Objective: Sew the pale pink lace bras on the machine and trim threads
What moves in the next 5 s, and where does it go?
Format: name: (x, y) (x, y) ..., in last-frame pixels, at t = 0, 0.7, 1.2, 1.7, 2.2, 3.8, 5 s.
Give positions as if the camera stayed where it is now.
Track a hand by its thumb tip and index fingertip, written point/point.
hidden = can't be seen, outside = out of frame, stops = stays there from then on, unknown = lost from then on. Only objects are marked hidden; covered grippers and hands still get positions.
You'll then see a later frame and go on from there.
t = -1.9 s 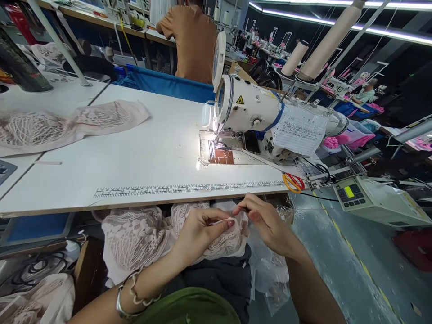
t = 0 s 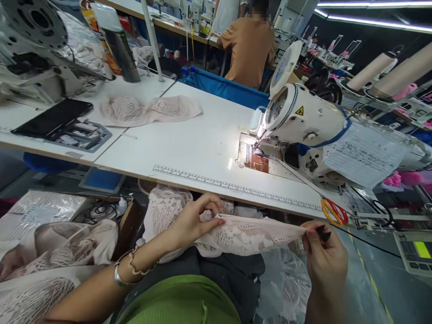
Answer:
pale pink lace bra: (219, 236) (236, 248) (174, 205) (174, 206) (163, 204) (183, 226) (183, 226)
pale pink lace bra: (149, 111) (149, 111) (149, 111) (149, 111) (149, 111) (150, 109) (233, 172)
small black thread snips: (323, 233) (258, 205) (222, 190) (214, 183) (217, 201) hidden (247, 172)
left hand: (223, 218)/(222, 210) (219, 265)/(216, 279) (142, 169)/(144, 176) (148, 164)/(148, 167) (149, 165)/(145, 167) (152, 114)/(149, 116) (230, 175)/(226, 180)
right hand: (306, 223)/(304, 229) (252, 246)/(256, 257) (210, 185)/(211, 195) (211, 180)/(211, 183) (228, 189)/(214, 185) (231, 222)/(219, 207) (235, 166)/(235, 174)

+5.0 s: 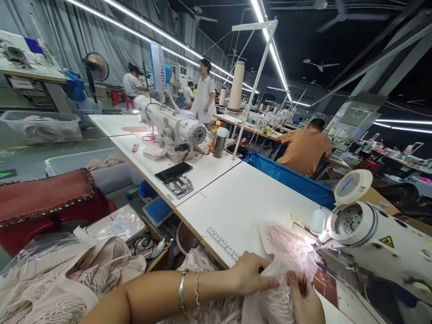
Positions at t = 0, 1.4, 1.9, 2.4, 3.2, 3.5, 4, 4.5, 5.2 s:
pale pink lace bra: (283, 274) (276, 275) (273, 280) (279, 275) (308, 304) (310, 311) stops
small black thread snips: (303, 286) hidden (284, 276) (301, 276) (325, 274) (323, 276) (316, 276) (315, 275) (310, 277)
left hand: (282, 279)/(273, 282) (278, 231)/(273, 247) (273, 234)/(272, 249) (262, 206)/(258, 193) (307, 267)/(313, 277) (308, 279)/(307, 261) (312, 288)/(311, 266) (312, 289)/(306, 264) (309, 287)/(311, 263)

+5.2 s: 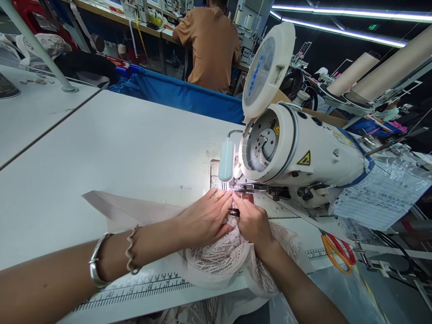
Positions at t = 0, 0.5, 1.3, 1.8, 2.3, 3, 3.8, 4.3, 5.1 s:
pale pink lace bra: (236, 249) (236, 249) (235, 241) (233, 236) (234, 233) (234, 227) (235, 219) (236, 219) (233, 211)
small black thread snips: (234, 212) (234, 210) (239, 209) (252, 217) (250, 221) (245, 211) (250, 209) (249, 214) (251, 211)
left hand: (234, 227)/(234, 198) (234, 224)/(233, 195) (220, 208)/(231, 215) unknown
right hand: (241, 205)/(232, 194) (241, 205)/(232, 192) (245, 204)/(231, 195) (246, 212)/(243, 215) (251, 216)/(239, 202) (249, 211)/(232, 194) (249, 203)/(239, 197) (259, 213)/(234, 199) (255, 203)/(234, 198)

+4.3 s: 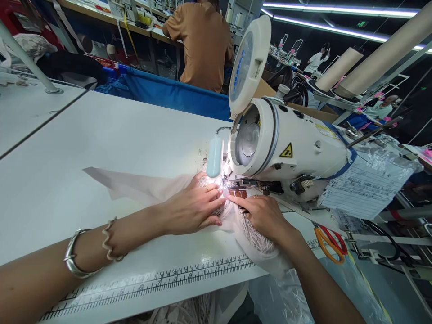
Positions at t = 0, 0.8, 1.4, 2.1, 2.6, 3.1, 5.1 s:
pale pink lace bra: (229, 216) (227, 208) (222, 200) (219, 199) (225, 202) (223, 204) (198, 187)
left hand: (225, 221)/(224, 206) (225, 217)/(222, 201) (215, 202)/(226, 199) (211, 187)/(219, 194) (226, 215)/(218, 203) (212, 210)/(224, 194) (217, 213)/(219, 224)
right hand: (253, 208)/(228, 196) (248, 200)/(228, 196) (250, 204)/(228, 191) (252, 205)/(234, 196) (234, 195)/(238, 192) (249, 201)/(228, 191) (245, 202)/(223, 197)

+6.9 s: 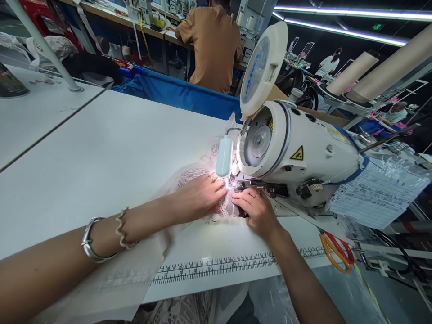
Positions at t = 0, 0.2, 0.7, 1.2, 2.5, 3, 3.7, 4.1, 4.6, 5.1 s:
pale pink lace bra: (203, 180) (203, 178) (205, 173) (205, 168) (199, 158) (194, 156) (192, 162) (186, 251) outside outside
small black thread snips: (242, 212) (243, 212) (247, 214) (249, 213) hidden hidden (248, 197) (213, 237) outside outside
left hand: (219, 204)/(221, 197) (219, 208)/(219, 190) (218, 203)/(230, 206) (215, 195)/(230, 199) (212, 180)/(225, 188) (221, 187)/(225, 178) (180, 158)/(190, 152) (175, 243)/(183, 230) outside outside
right hand: (245, 201)/(230, 203) (243, 201)/(231, 201) (242, 201)/(234, 206) (247, 201)/(234, 206) (256, 192)/(253, 190) unknown

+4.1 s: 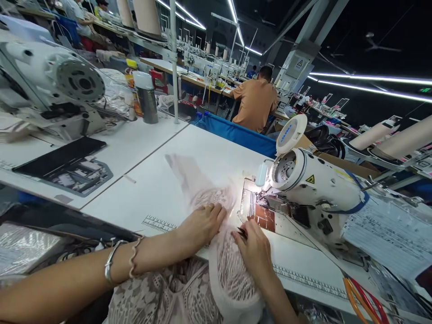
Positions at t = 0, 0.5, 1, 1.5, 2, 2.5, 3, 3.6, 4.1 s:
pale pink lace bra: (221, 236) outside outside outside outside outside outside outside outside
small black thread snips: (242, 233) outside outside outside outside (266, 313) (265, 322) outside outside
left hand: (216, 226)/(222, 221) outside outside outside outside outside/(167, 307) outside/(170, 317) (189, 312)/(173, 299) (193, 307)/(175, 296)
right hand: (234, 229)/(240, 234) outside outside outside (249, 308)/outside outside outside outside outside

